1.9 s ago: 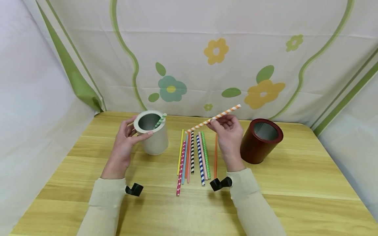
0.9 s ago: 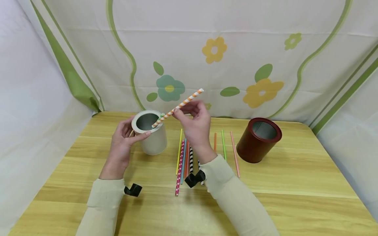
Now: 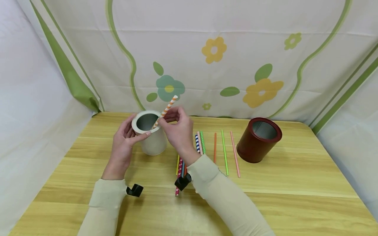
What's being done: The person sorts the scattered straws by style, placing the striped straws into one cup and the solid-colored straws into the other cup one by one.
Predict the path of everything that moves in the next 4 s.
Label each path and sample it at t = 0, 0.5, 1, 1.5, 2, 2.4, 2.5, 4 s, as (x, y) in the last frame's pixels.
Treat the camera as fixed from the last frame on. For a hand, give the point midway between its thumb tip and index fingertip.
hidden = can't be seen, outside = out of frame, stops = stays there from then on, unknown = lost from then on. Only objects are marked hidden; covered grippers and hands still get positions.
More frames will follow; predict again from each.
orange and white striped straw: (164, 114) (157, 122) stops
pale pink patterned straw: (200, 143) (200, 143) (200, 143) (200, 143) (200, 143) (203, 155) (202, 155) (199, 156)
right hand: (162, 116) (159, 117) (170, 126) (190, 141) (199, 148) (199, 150) stops

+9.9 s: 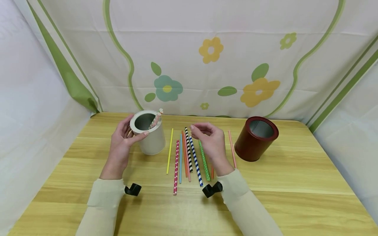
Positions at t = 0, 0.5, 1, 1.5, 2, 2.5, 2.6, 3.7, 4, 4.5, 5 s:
green polka-dot straw: (204, 158) (204, 158) (204, 157) (203, 157) (204, 148) (205, 139) (206, 137) (212, 121) stops
right hand: (191, 126) (200, 143) (200, 149) (202, 147) (205, 138) (208, 131) (209, 130) (217, 116) stops

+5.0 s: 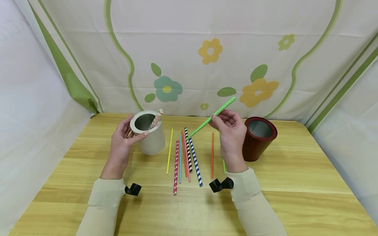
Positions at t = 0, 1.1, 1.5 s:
green polka-dot straw: (212, 118) (213, 118) (205, 112)
right hand: (217, 114) (218, 113) (209, 109)

